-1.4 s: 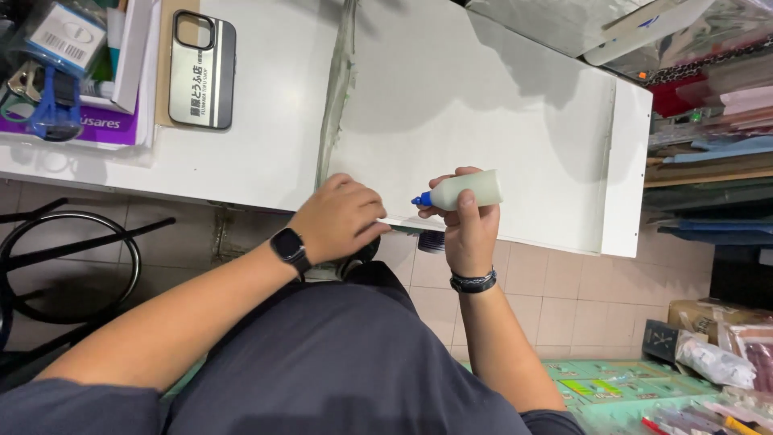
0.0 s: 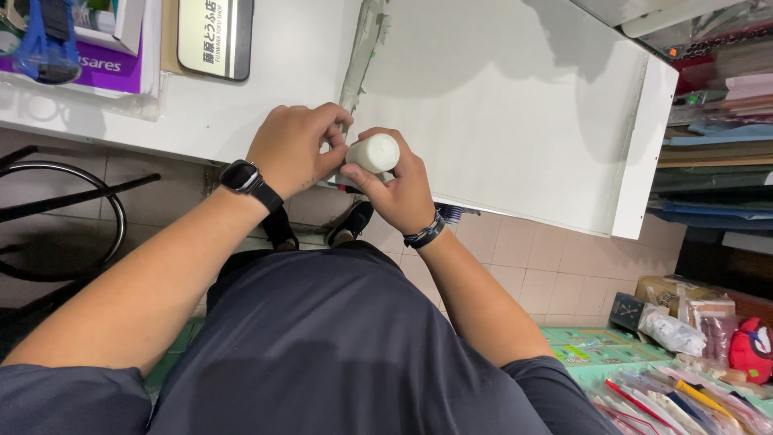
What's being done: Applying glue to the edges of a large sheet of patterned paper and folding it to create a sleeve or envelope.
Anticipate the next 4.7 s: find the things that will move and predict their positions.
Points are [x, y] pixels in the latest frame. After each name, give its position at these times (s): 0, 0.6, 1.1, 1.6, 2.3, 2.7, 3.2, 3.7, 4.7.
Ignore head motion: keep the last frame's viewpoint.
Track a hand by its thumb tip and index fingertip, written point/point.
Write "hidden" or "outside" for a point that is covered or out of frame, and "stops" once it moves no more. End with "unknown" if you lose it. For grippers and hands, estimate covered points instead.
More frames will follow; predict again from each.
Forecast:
white glue bottle with blue nozzle: [373, 155] [410, 164] [453, 179] [503, 192] [554, 207] [584, 215] [623, 224] [669, 215] hidden
left hand: [340, 146]/[346, 126] [339, 148]/[345, 122] [336, 147]/[343, 123] [335, 148]/[342, 124] [326, 150]/[322, 142] [293, 148]/[295, 132] unknown
right hand: [347, 168]/[366, 139] [385, 173]/[404, 150] [428, 184]/[446, 167] [485, 194]/[496, 183] [539, 207]/[550, 198] [573, 212]/[584, 206] [613, 216]/[627, 212] [678, 208]/[668, 207] [645, 155]/[644, 165]

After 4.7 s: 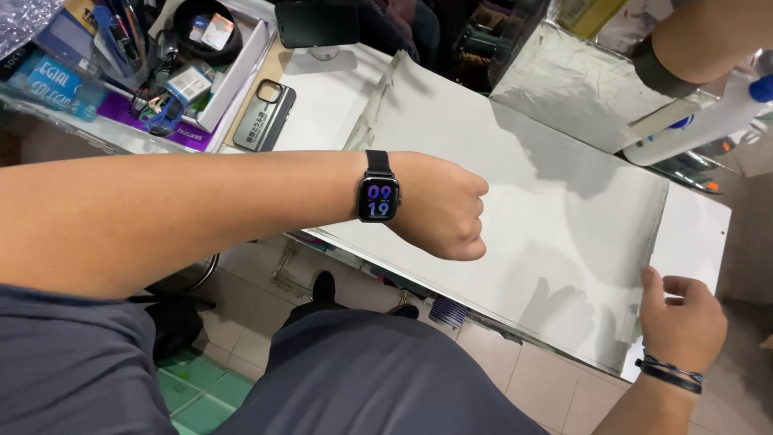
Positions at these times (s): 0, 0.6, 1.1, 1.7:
large patterned paper sheet with white back: [505, 211] [494, 199] [509, 198] [524, 198]
left hand: [449, 206]/[444, 226] [350, 173]/[339, 167] [366, 177]/[357, 182] [479, 248]/[457, 238]
right hand: [651, 271]/[661, 287] [441, 240]/[459, 243] [394, 190]/[402, 202] [504, 216]/[509, 227]

